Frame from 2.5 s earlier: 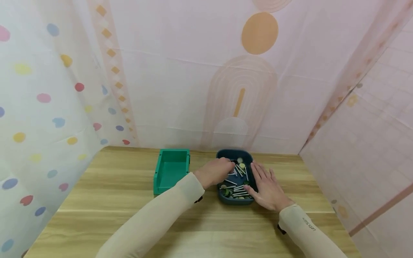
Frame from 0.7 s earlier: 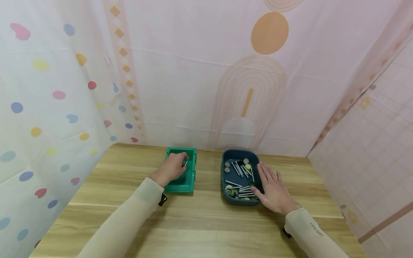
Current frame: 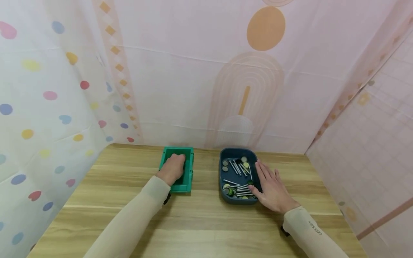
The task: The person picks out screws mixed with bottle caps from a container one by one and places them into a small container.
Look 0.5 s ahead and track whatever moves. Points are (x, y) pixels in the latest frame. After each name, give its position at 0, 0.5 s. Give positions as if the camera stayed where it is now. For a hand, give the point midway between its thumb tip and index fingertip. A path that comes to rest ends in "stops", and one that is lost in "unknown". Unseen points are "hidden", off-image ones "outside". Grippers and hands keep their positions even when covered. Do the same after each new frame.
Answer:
left hand: (175, 165) (179, 158)

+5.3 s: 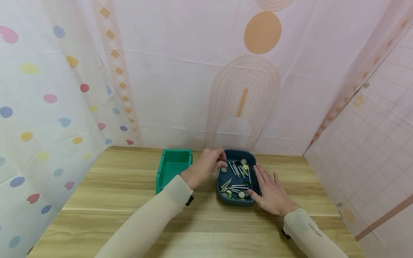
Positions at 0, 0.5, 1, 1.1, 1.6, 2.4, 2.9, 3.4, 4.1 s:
long silver screw: hidden (203, 168) (191, 166) (189, 166) (179, 167) (178, 176) (181, 178) stops
left hand: (217, 162) (203, 159) (191, 156) (189, 155) (178, 155) (175, 165) (173, 164) (177, 159) (200, 160)

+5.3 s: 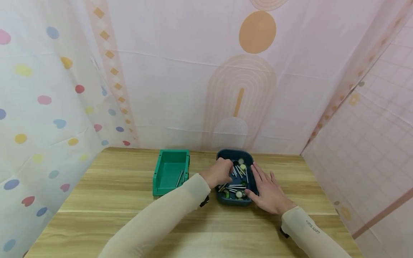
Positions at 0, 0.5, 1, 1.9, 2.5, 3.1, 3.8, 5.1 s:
long silver screw: hidden hidden hidden hidden hidden (229, 176) (220, 173) (189, 163)
left hand: (222, 176) (222, 176) (222, 174) (222, 180) (224, 179) (222, 175) (212, 172) (182, 163)

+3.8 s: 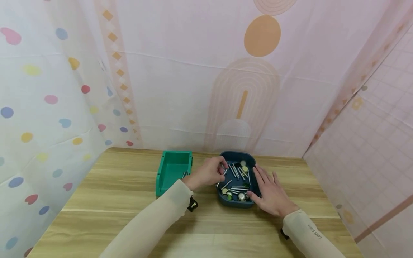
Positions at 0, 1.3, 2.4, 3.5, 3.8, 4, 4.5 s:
long silver screw: (223, 174) (193, 164) (180, 169) (179, 176) stops
left hand: (215, 173) (185, 164) (173, 166) (173, 170) (173, 170) (173, 170) (175, 166)

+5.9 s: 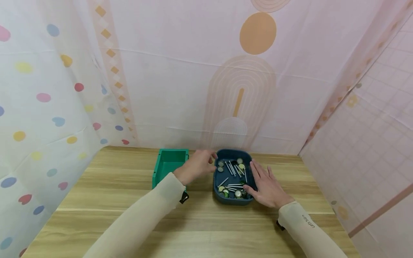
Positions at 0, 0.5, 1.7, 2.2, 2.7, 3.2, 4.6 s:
long silver screw: (223, 182) (223, 182) hidden hidden hidden hidden (228, 173)
left hand: (207, 163) (219, 168) (222, 173) (222, 171) (222, 174) (221, 176) (220, 173)

